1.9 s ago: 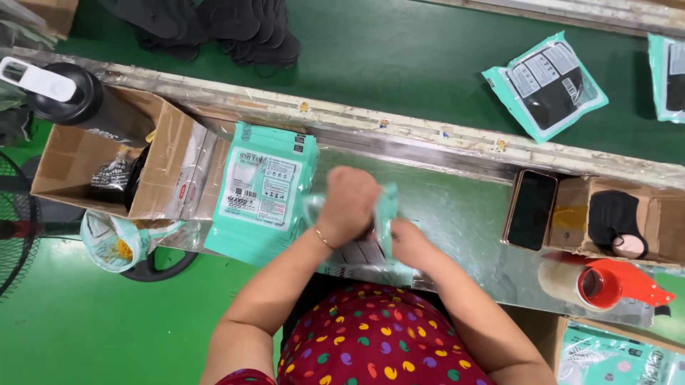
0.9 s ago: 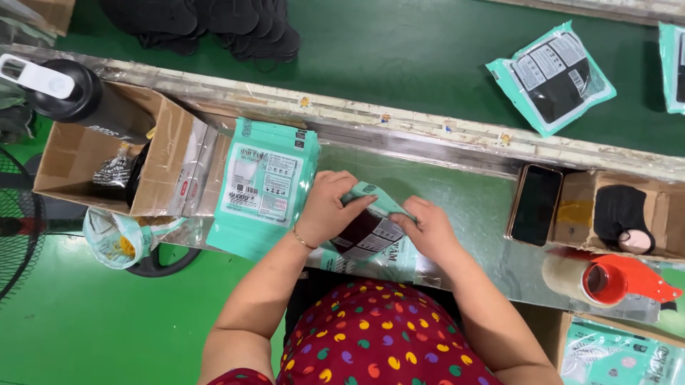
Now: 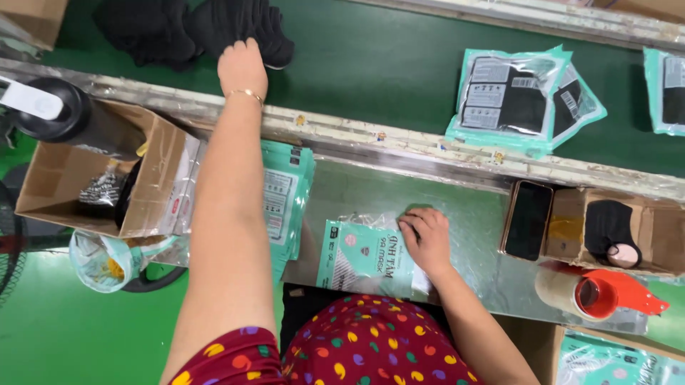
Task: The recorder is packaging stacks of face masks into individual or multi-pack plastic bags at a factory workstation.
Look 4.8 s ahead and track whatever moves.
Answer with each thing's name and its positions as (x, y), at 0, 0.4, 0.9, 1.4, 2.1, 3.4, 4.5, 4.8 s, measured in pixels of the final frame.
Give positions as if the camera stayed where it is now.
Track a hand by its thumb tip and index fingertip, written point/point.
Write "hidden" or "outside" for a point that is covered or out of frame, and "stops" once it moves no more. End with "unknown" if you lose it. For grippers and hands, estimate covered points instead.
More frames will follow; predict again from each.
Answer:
teal plastic mask bag: (283, 203) (283, 203) (283, 203) (283, 203) (253, 206) (348, 248) (353, 260) (426, 174)
stack of black masks: (242, 30) (398, 209) (394, 223) (382, 246) (401, 222) hidden hidden hidden
left hand: (253, 59)/(248, 47) (380, 217)/(403, 214) (374, 242)/(378, 183) (348, 243)/(380, 225) (291, 177)/(282, 173) (361, 215)/(349, 214) (364, 233)/(354, 227) (307, 161)/(300, 141)
right hand: (402, 226)/(403, 220) (405, 222)/(422, 199) (388, 251)/(401, 217) (400, 227)/(392, 216) (394, 239)/(397, 220) (382, 245)/(382, 231) (378, 245)/(387, 241) (439, 205)/(435, 209)

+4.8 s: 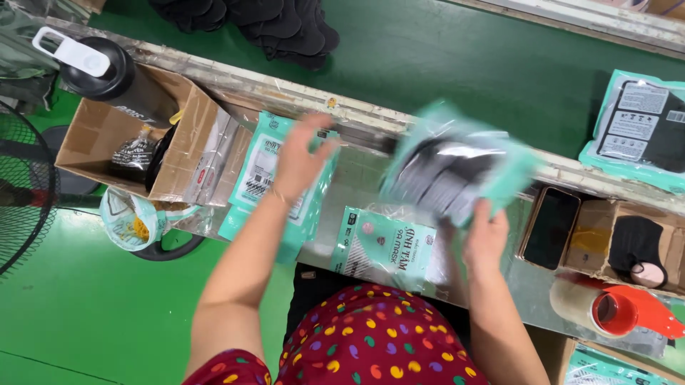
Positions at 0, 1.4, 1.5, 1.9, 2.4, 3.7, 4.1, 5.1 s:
teal plastic mask bag: (455, 169) outside stops
teal plastic mask bag: (276, 176) (276, 176) (276, 176) (276, 176) (292, 177) (374, 242) (383, 246) (379, 237)
stack of black masks: (284, 28) (427, 207) (415, 208) (428, 216) (422, 219) (375, 237) hidden hidden
left hand: (336, 144)/(331, 123) (400, 250)/(411, 184) (395, 217)/(398, 178) (333, 169)/(340, 157) (310, 150)/(302, 146) (386, 204)/(380, 203) (387, 217)/(380, 210) (371, 208)/(366, 203)
right hand: (463, 203)/(458, 206) (406, 231)/(457, 184) (406, 233)/(447, 186) (412, 228)/(419, 203) (418, 227)/(418, 206) (389, 250)/(383, 238) (395, 238)/(398, 222) (412, 228)/(418, 227)

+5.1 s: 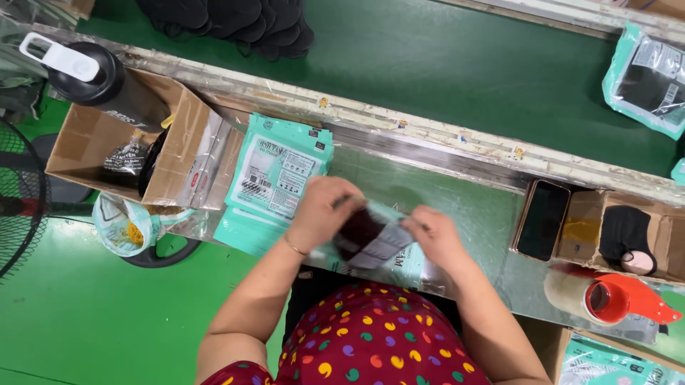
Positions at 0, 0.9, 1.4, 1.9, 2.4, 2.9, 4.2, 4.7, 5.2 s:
teal plastic mask bag: (369, 235) (683, 71) stops
teal plastic mask bag: (278, 173) (278, 173) (278, 173) (278, 173) (290, 177) (342, 171) (387, 233) (387, 235) (605, 55)
stack of black masks: (262, 24) (295, 18) (422, 202) (405, 214) (412, 214) (425, 196) hidden hidden hidden
stack of black masks: (173, 15) (173, 15) (173, 15) (173, 15) (173, 15) (173, 15) (173, 15) (173, 15) (284, 15)
left hand: (364, 206)/(358, 202) (296, 53)/(312, 30) (383, 229)/(376, 182) (374, 217)/(376, 168) (307, 150)/(296, 139) (356, 208)/(367, 200) (392, 222)/(384, 217) (387, 212)/(379, 209) (318, 64)/(278, 12)
right hand: (406, 225)/(412, 224) (415, 212)/(419, 200) (409, 227)/(409, 203) (396, 235)/(411, 196) (404, 234)/(397, 216) (395, 224)/(394, 215) (402, 230)/(413, 199) (397, 230)/(399, 221) (432, 208)/(436, 203)

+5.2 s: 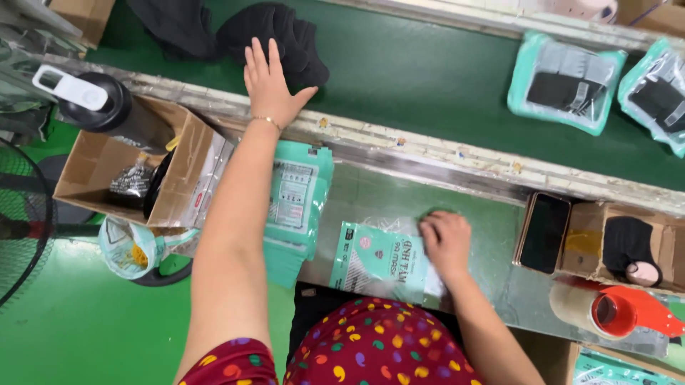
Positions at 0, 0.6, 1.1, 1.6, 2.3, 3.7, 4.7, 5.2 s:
teal plastic mask bag: (293, 197) (293, 197) (293, 197) (293, 197) (282, 188) (378, 234) (385, 250) (449, 172)
stack of black masks: (274, 45) (364, 98) (407, 211) (411, 230) (412, 225) hidden hidden hidden
left hand: (311, 86)/(272, 39) (341, 125)/(352, 116) (393, 232)/(381, 175) (388, 239)/(394, 197) (301, 158)/(293, 154) (375, 204)/(370, 203) (387, 229)/(381, 225) (328, 147)/(319, 127)
right hand: (426, 223)/(430, 219) (422, 218)/(446, 195) (395, 252)/(420, 204) (395, 242)/(410, 210) (411, 234)/(415, 220) (394, 250)/(390, 241) (395, 241)/(403, 239) (458, 210)/(453, 204)

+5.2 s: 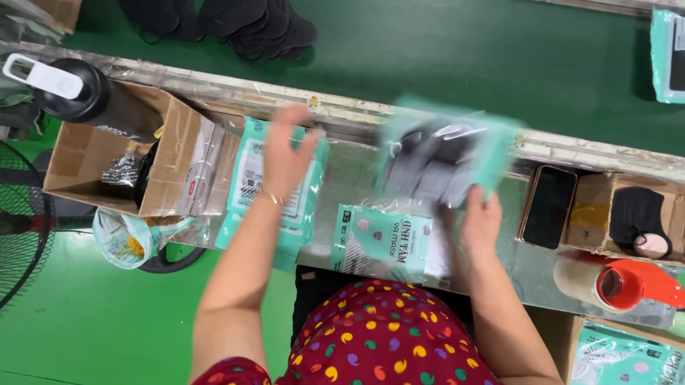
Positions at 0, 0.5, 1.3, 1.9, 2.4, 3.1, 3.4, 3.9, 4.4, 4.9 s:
teal plastic mask bag: (444, 155) (554, 48) stops
teal plastic mask bag: (273, 180) (273, 180) (273, 180) (273, 180) (283, 183) (375, 230) (369, 231) (384, 238) (385, 240) (379, 232)
stack of black masks: (257, 27) (262, 18) (409, 208) (409, 218) (407, 216) (405, 209) (384, 204) hidden hidden hidden
left hand: (319, 134)/(308, 113) (275, 50)/(270, 25) (394, 239)/(380, 168) (301, 158)/(303, 147) (298, 150)/(287, 147) (368, 188)/(365, 183) (363, 185)/(355, 188) (385, 217)/(374, 211) (380, 209)/(372, 210) (372, 198)/(361, 198)
right hand: (458, 193)/(452, 187) (423, 209)/(428, 198) (395, 228)/(438, 178) (404, 225)/(402, 200) (405, 217)/(411, 199) (387, 228)/(389, 204) (389, 226)/(385, 218) (393, 227)/(395, 210) (395, 222)/(400, 220) (407, 223)/(413, 221)

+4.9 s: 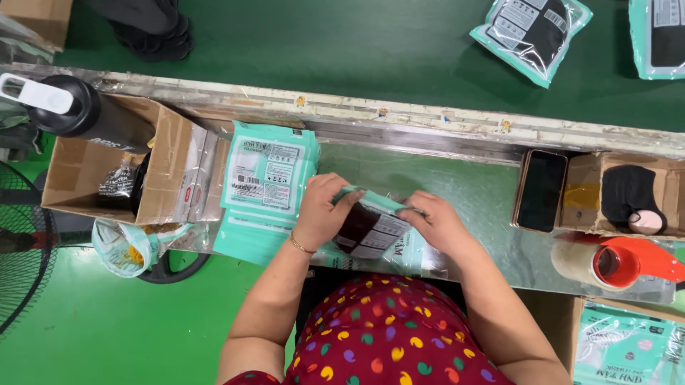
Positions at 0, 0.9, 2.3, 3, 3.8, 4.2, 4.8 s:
teal plastic mask bag: (367, 227) (548, 44) stops
teal plastic mask bag: (268, 174) (268, 174) (268, 174) (268, 174) (241, 176) (246, 167) (306, 189)
stack of black masks: (144, 27) (144, 27) (403, 194) (399, 191) (393, 194) (397, 201) (407, 184)
left hand: (362, 193)/(351, 194) (301, 75)/(259, 32) (384, 230)/(370, 163) (382, 235)/(377, 164) (273, 142)/(266, 132) (273, 142)/(259, 137) (350, 213)/(357, 205)
right hand: (400, 216)/(406, 214) (413, 196)/(420, 183) (387, 223)/(415, 171) (389, 224)/(397, 187) (398, 215)/(393, 195) (405, 217)/(408, 193) (394, 203)/(396, 193)

